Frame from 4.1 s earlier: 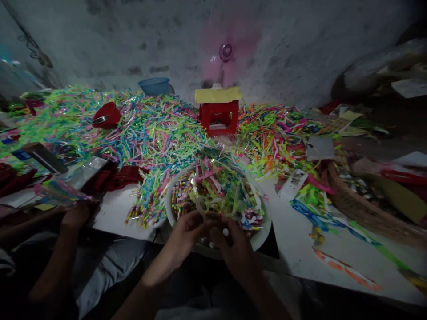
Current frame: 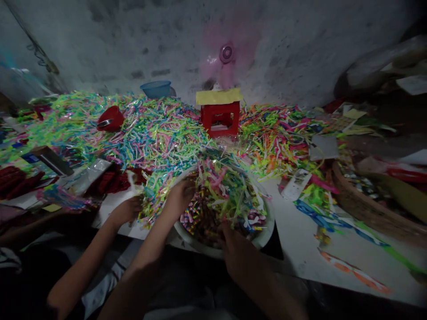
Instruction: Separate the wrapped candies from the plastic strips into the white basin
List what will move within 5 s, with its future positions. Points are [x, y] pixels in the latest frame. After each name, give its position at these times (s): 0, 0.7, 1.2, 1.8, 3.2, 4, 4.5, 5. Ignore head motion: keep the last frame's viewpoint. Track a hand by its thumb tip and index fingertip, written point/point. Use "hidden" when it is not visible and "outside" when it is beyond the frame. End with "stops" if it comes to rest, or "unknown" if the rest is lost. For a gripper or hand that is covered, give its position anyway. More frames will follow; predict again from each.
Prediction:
pale yellow plastic candy strip: hidden [196, 218] [194, 212] [197, 214] [172, 176] hidden hidden hidden
tangled lime green plastic strips: hidden hidden hidden hidden hidden [197, 201] [192, 202] [171, 217]
left hand: [171, 191]/[172, 191] [203, 220]/[204, 217] [209, 210]/[212, 210] [214, 216]/[210, 218] [174, 181]/[170, 176] [192, 200]/[180, 200] [185, 205]/[181, 203] [158, 205]/[158, 199]
right hand: [224, 239]/[215, 233] [222, 221]/[224, 214] [228, 227]/[223, 226] [220, 235]/[224, 234] [212, 240]/[212, 240] [220, 221]/[223, 207] [211, 207]/[210, 194] [206, 217]/[204, 210]

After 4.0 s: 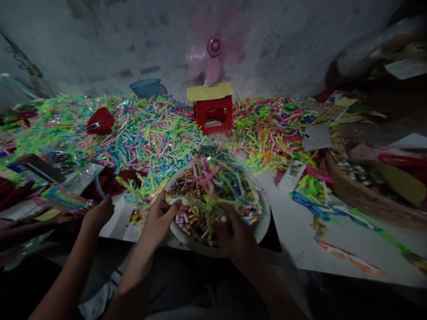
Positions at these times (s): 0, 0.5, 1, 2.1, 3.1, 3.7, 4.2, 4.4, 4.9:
tangled lime green plastic strips: [190, 201] [185, 203] [165, 220] [125, 264] hidden hidden hidden hidden hidden
white and lime plastic candy strip: hidden hidden hidden hidden [173, 225] [180, 228] [181, 231] [177, 232] [175, 235]
left hand: [184, 201]/[173, 201] [178, 206]/[175, 204] [150, 209]/[151, 202] [116, 266]/[123, 260] [182, 227]/[166, 236] [187, 229]/[180, 225] [187, 231]/[173, 237] [186, 234]/[172, 237] [183, 238]/[176, 235]
right hand: [215, 220]/[217, 205] [204, 206]/[203, 193] [201, 216]/[199, 209] [195, 235]/[194, 221] [205, 242]/[202, 238] [208, 242]/[204, 238] [204, 246]/[200, 238] [202, 251]/[196, 240] [196, 256]/[200, 262]

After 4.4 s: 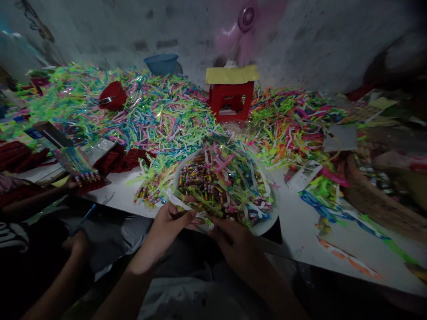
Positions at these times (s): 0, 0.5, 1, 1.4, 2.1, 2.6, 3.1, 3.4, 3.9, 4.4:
white and lime plastic candy strip: [188, 210] [185, 212] [185, 223] [150, 166] hidden hidden hidden hidden hidden hidden
white and lime plastic candy strip: hidden hidden hidden hidden [188, 195] [171, 198] [184, 198] [186, 200] [187, 207] [160, 157]
left hand: [198, 212]/[183, 214] [195, 216]/[187, 213] [196, 227]/[196, 217] [161, 172]/[155, 168] [177, 197]/[171, 196] [184, 200]/[182, 197] [197, 199]/[193, 194] [198, 199]/[196, 196] [202, 213]/[197, 204] [167, 166]/[161, 158]
right hand: [210, 230]/[204, 220] [205, 233]/[207, 239] [203, 238]/[203, 241] [215, 207]/[217, 207] [214, 195]/[215, 193] [208, 197]/[206, 196] [211, 213]/[207, 211] [211, 215]/[208, 212] [199, 225]/[194, 216] [234, 192]/[238, 191]

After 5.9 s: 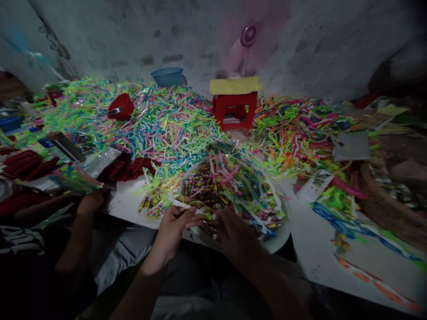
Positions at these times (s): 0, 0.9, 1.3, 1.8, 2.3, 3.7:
white and lime plastic candy strip: [191, 209] [183, 230] [159, 176] hidden hidden hidden
pink plastic candy strip: hidden hidden [229, 174] [229, 170] [227, 215] [200, 210]
left hand: [197, 207]/[181, 216] [197, 233]/[193, 228] [167, 181]/[167, 174] [226, 179]/[224, 174] [155, 198]/[159, 196] [216, 216]/[215, 210]
right hand: [218, 219]/[212, 218] [207, 245]/[211, 250] [207, 210]/[208, 205] [231, 220]/[220, 209] [234, 210]/[230, 208] [221, 234]/[218, 232]

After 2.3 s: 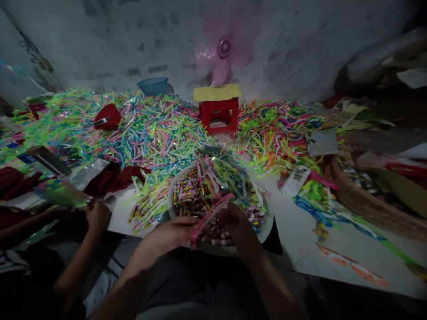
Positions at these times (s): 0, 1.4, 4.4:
pink plastic candy strip: [211, 216] [185, 214] hidden
left hand: [142, 206]/[146, 204] [199, 218]/[199, 212] [190, 209]/[190, 199]
right hand: [216, 211]/[214, 209] [206, 235]/[205, 234] [223, 224]/[218, 218]

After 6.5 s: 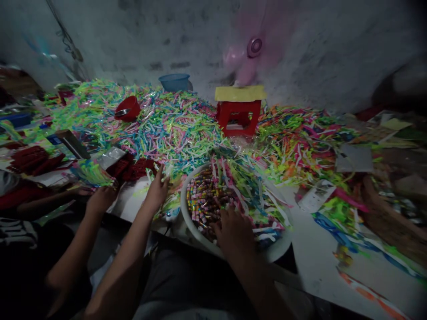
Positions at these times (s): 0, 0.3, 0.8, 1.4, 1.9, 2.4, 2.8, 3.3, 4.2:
whitish plastic candy strip: hidden hidden [252, 221] [227, 221] [209, 211] [206, 213] [203, 218] [165, 170] hidden
left hand: [173, 176]/[167, 167] [157, 178]/[163, 176] [239, 216]/[237, 211] [224, 214]/[221, 202] [219, 208]/[218, 202] [216, 210]/[214, 205] [214, 218]/[215, 214] [168, 177]/[166, 170] unknown
right hand: [216, 222]/[221, 216] [226, 223]/[222, 218] [266, 228]/[265, 221] [237, 233]/[237, 235] [237, 235]/[232, 227] [229, 238]/[226, 233] [220, 241]/[214, 243] [216, 231]/[216, 225] [209, 229]/[209, 224]

